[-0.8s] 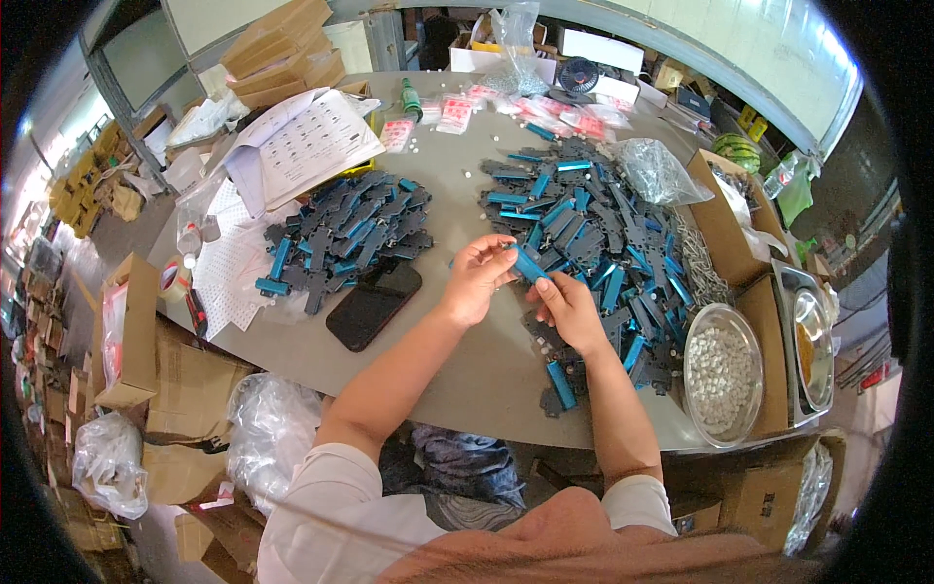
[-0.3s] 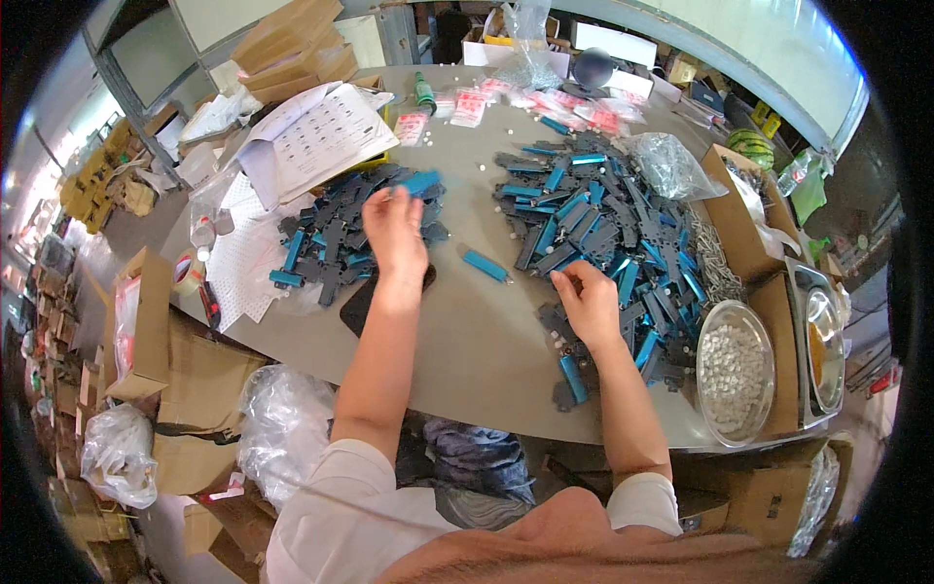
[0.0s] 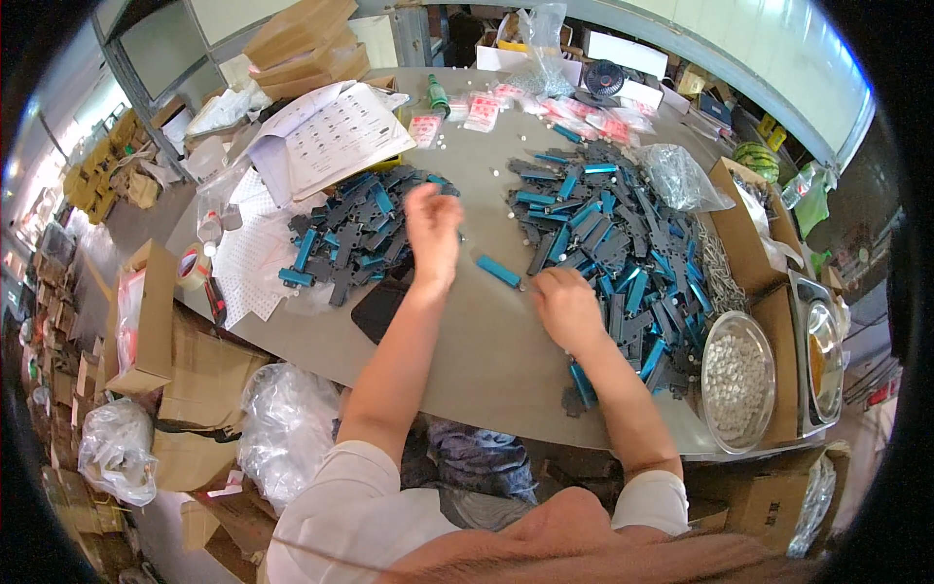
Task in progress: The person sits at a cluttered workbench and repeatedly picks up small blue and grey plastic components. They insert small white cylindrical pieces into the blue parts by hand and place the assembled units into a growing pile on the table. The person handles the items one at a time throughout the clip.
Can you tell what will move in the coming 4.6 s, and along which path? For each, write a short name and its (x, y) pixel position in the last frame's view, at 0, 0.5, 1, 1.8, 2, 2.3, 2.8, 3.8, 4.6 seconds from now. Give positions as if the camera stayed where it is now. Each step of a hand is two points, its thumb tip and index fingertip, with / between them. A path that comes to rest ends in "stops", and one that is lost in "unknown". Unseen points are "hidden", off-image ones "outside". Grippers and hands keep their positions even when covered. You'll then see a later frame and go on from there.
blue and grey plastic part: (499, 272) (524, 290) (588, 278) (557, 274) (559, 278) (551, 272) (523, 230) (468, 154) (468, 154)
left hand: (455, 207)/(437, 192) (533, 236)/(515, 214) (528, 238)/(513, 213) (547, 275)/(545, 256) (551, 272)/(547, 259) (539, 254)/(543, 255) (440, 195)/(425, 179) (551, 268)/(556, 256) (553, 252)/(564, 244)
right hand: (536, 292)/(538, 285) (543, 305)/(524, 270) (585, 275)/(601, 263) (562, 290)/(566, 283) (563, 290)/(569, 285) (557, 296)/(564, 306) (568, 292)/(569, 277) (576, 297)/(568, 274) (561, 294)/(571, 287)

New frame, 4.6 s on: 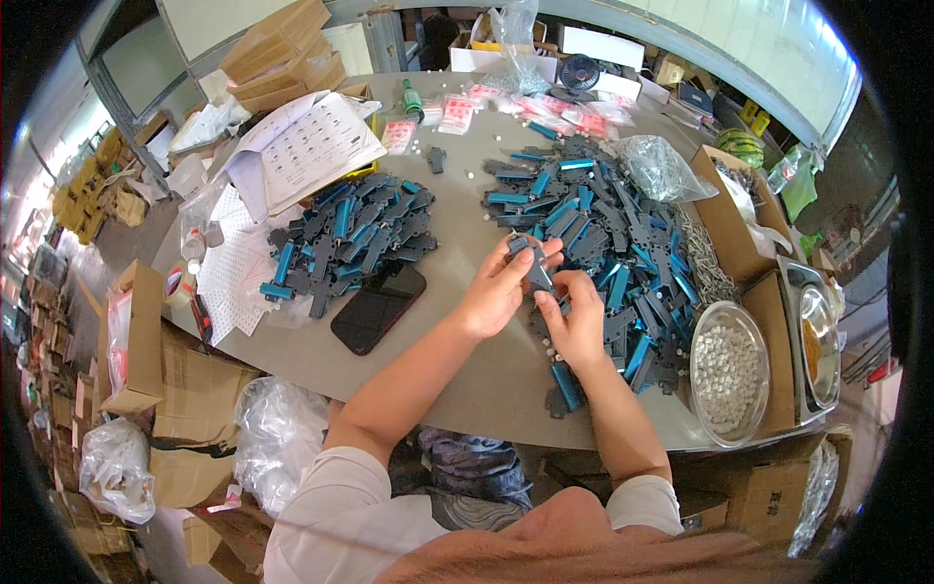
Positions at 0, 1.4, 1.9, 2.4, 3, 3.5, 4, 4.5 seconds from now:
grey plastic part: (531, 263) (415, 262) stops
grey plastic part: hidden hidden hidden hidden (535, 343) (533, 348) (541, 319) (543, 271)
left hand: (528, 253)/(539, 244) (523, 281)/(534, 266) (535, 282)/(539, 260) (543, 286)/(548, 260) (527, 266)/(529, 254) (369, 191)/(357, 186) (539, 254)/(535, 234) (519, 269)/(522, 251)
right hand: (539, 295)/(549, 288) (586, 276)/(610, 242) (565, 279)/(570, 273) (567, 275)/(573, 276) (573, 276)/(573, 300) (546, 357)/(544, 337) (544, 328)/(546, 315) (559, 280)/(560, 282)

